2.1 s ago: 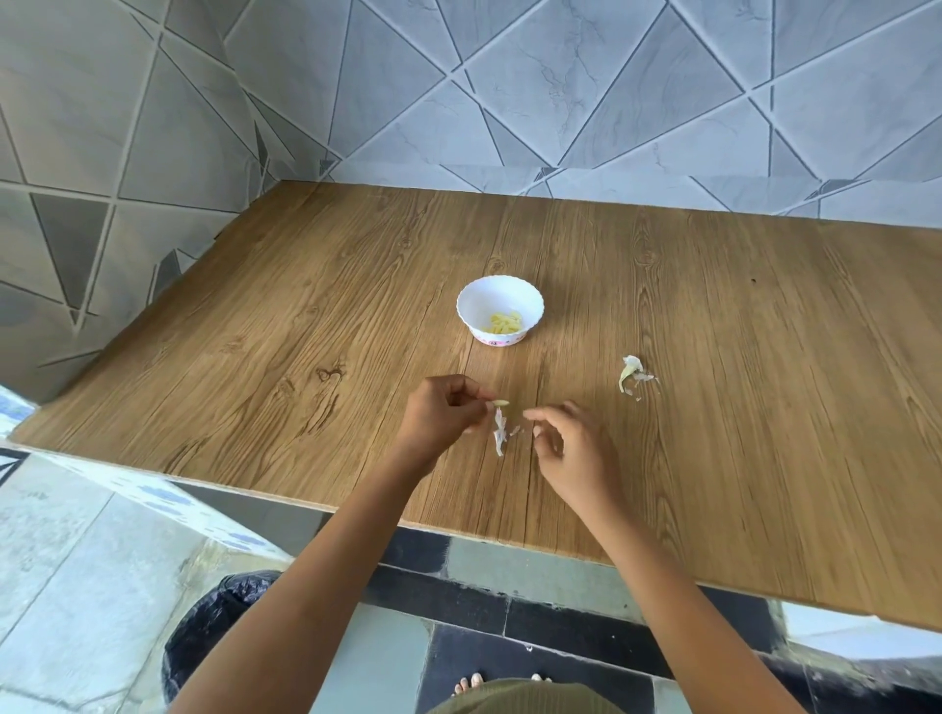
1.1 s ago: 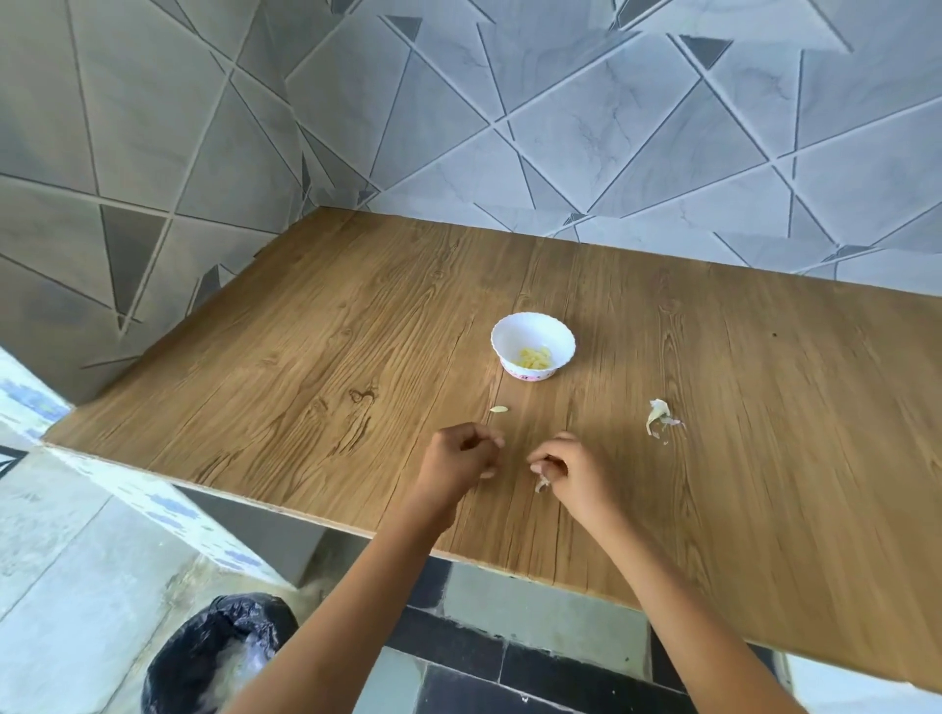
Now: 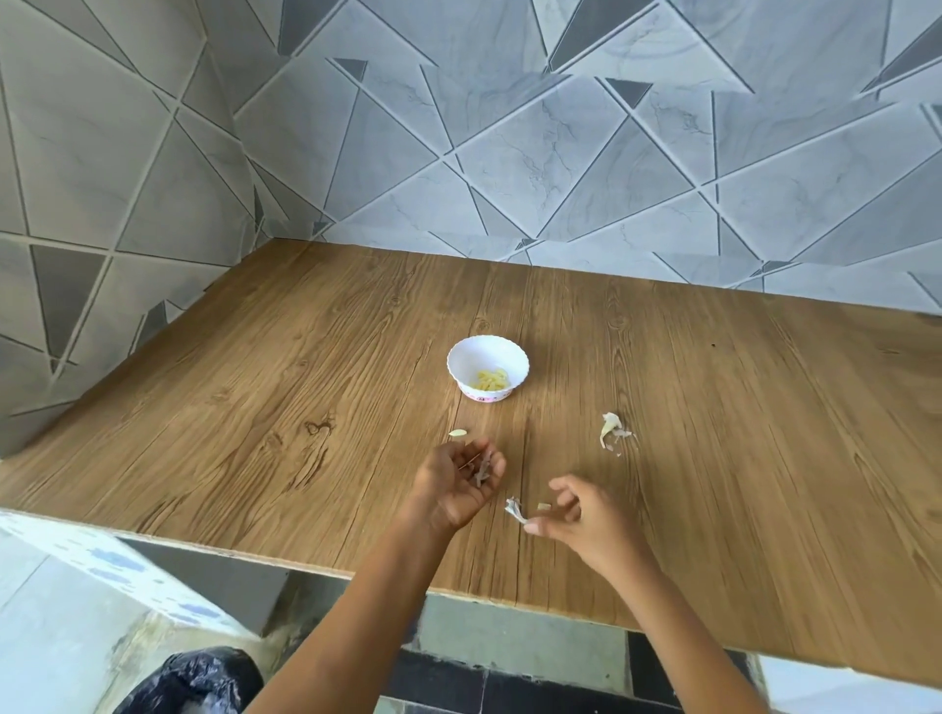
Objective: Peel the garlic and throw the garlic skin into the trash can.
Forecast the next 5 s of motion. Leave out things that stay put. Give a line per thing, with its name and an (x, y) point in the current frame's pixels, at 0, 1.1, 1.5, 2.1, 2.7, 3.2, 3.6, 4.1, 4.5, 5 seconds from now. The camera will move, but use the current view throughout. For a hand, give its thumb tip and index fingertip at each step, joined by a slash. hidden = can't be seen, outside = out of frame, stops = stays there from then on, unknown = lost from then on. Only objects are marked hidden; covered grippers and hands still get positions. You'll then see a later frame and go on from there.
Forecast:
papery garlic skin scraps: (514, 509) (485, 476) (486, 477) (460, 480) (465, 473) (274, 563) outside outside hidden hidden
left hand: (476, 442)/(494, 444) (480, 453)/(498, 453) (482, 453)/(501, 453) (458, 453)/(478, 452) (466, 447)/(483, 447) (273, 529)/(280, 520) outside outside outside outside
right hand: (526, 523)/(545, 486) (494, 461)/(472, 454) (511, 458)/(495, 447) (523, 478)/(516, 484) (489, 451)/(479, 443) (344, 513)/(334, 471) (76, 679)/(51, 649) outside/(65, 694) outside/(159, 707) outside/(146, 712)

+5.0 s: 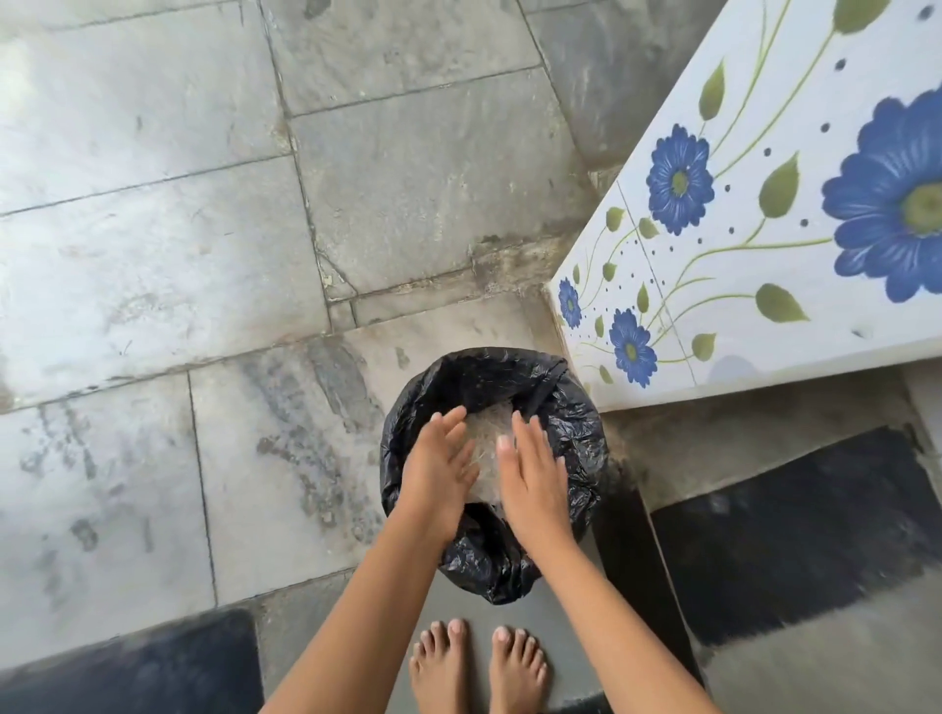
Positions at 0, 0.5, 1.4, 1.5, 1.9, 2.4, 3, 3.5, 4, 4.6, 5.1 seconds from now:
right hand: (500, 435)/(513, 407) (461, 448)/(464, 430) unknown

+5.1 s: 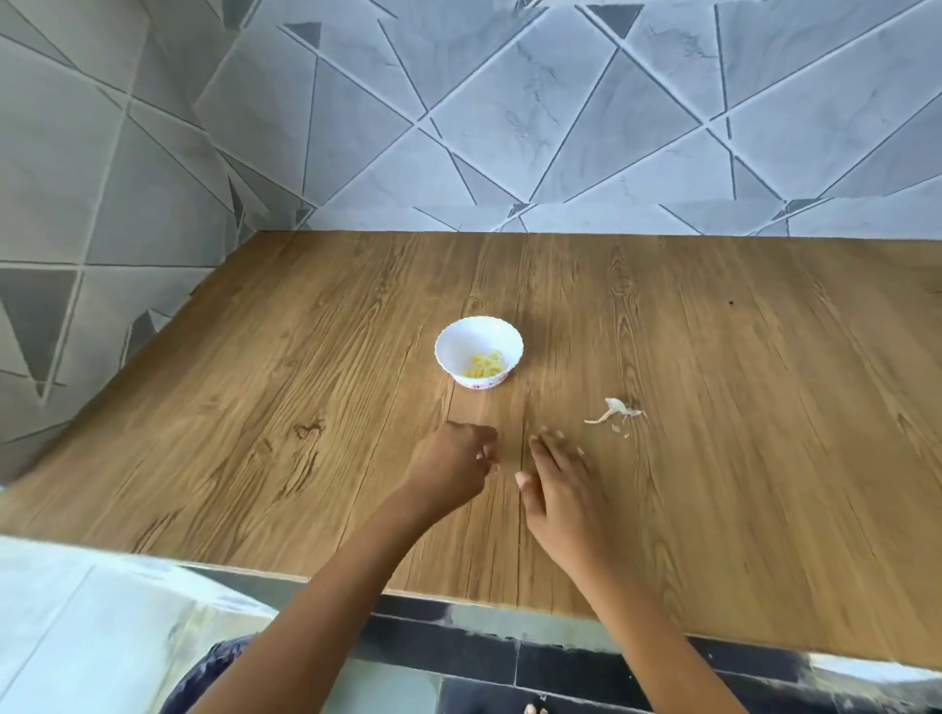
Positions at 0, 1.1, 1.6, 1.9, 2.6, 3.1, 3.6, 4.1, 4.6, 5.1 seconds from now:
small garlic clove: (483, 455) (507, 468) (513, 471) (514, 478) (513, 483) (523, 486) (524, 481) (523, 484) (508, 477) (503, 481)
left hand: (491, 456)/(495, 459) (504, 468)/(501, 472) (506, 468)/(501, 472) (505, 469)/(505, 465) (504, 476)/(511, 484) (512, 470)/(510, 487) (502, 483)/(496, 476) (508, 478)/(517, 473) (499, 483)/(492, 465) (497, 484)/(490, 469)
right hand: (529, 471)/(538, 446) (509, 470)/(508, 477) (511, 480)/(508, 485) (509, 484)/(499, 488) (516, 488)/(507, 491) (530, 492)/(522, 494) (533, 489)/(525, 477) (525, 486)/(518, 486) (514, 492)/(516, 494) (514, 490)/(510, 480)

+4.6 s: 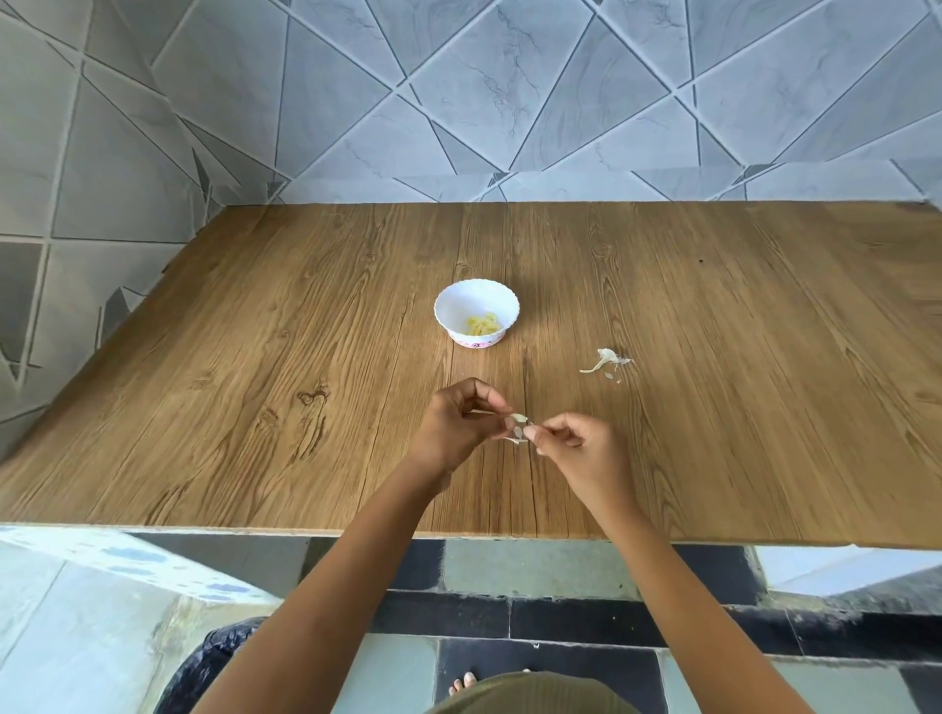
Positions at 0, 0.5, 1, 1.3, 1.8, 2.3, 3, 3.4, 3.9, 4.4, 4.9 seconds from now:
small garlic clove: (521, 420) (516, 424) (515, 419) (511, 417) (518, 418) (517, 415) (515, 416) (513, 416) (511, 417) (457, 389) (457, 391)
left hand: (513, 426)/(506, 410) (511, 427)/(504, 414) (507, 424)/(502, 405) (506, 427)/(503, 408) (513, 426)/(514, 411) (509, 414)/(513, 410) (505, 411)/(507, 408) (511, 415)/(504, 403) (499, 414)/(494, 408) (453, 392)/(451, 388) (459, 415)/(466, 411)
right hand: (527, 433)/(529, 435) (526, 433)/(523, 423) (530, 423)/(529, 432) (532, 433)/(525, 429) (528, 421)/(520, 423) (511, 437)/(513, 410) (521, 429)/(522, 411) (520, 425)/(518, 418) (532, 425)/(528, 421) (521, 451)/(531, 422) (529, 463)/(549, 427)

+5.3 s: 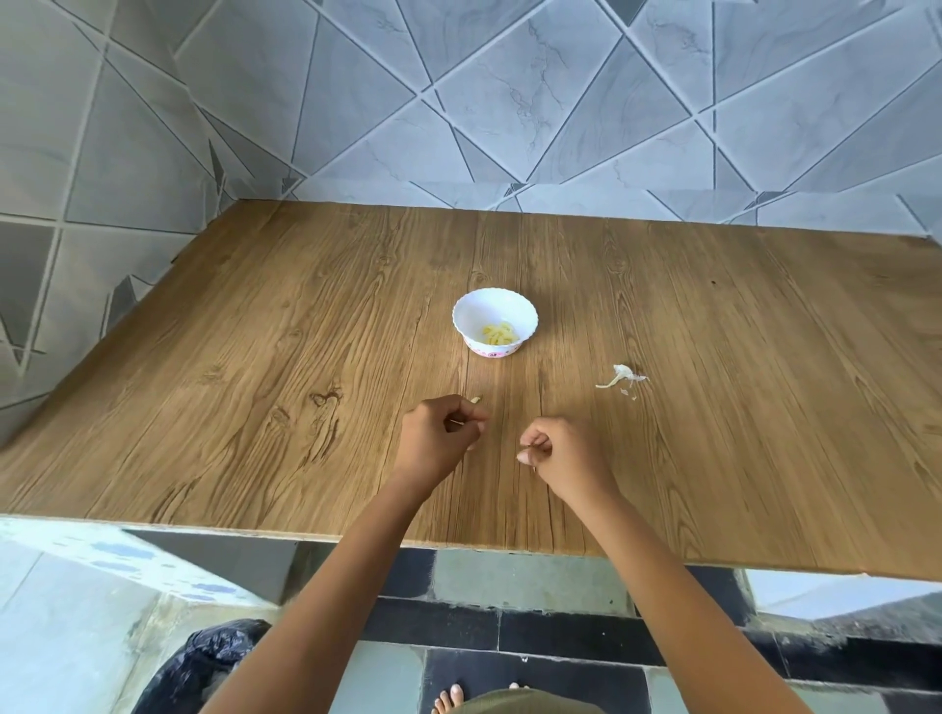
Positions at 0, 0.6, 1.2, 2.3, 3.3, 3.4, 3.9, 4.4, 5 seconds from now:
papery garlic skin scraps: (527, 450) (500, 427) (489, 430) (468, 435) (497, 432) stops
left hand: (477, 425)/(485, 420) (501, 405)/(514, 411) (490, 403)/(515, 405) (477, 405)/(496, 405) (505, 407)/(523, 410) (503, 406)/(526, 408) (503, 409)/(524, 411) (502, 407)/(523, 408) (508, 410)/(530, 411)
right hand: (524, 452)/(523, 447) (516, 421)/(505, 417) (539, 456)/(558, 426) (529, 447)/(528, 448) (537, 424)/(523, 423) (544, 416)/(530, 415) (527, 425)/(516, 417) (515, 422)/(514, 421) (520, 436)/(522, 426)

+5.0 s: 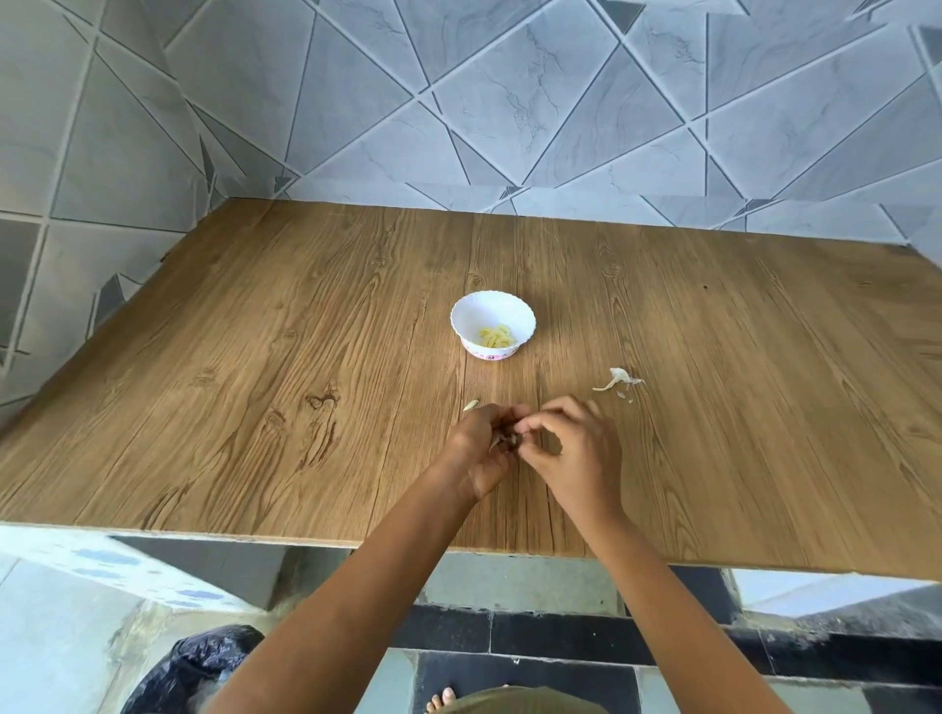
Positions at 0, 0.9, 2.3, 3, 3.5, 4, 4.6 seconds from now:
papery garlic skin scraps: (503, 439) (372, 468) hidden hidden hidden hidden hidden
left hand: (508, 413)/(530, 414) (375, 435)/(391, 429) outside outside outside outside (262, 568)/(250, 519)
right hand: (521, 439)/(522, 430) (465, 450)/(455, 423) (159, 711)/outside outside outside/(199, 713) outside/(57, 680) (373, 586)/(402, 524)

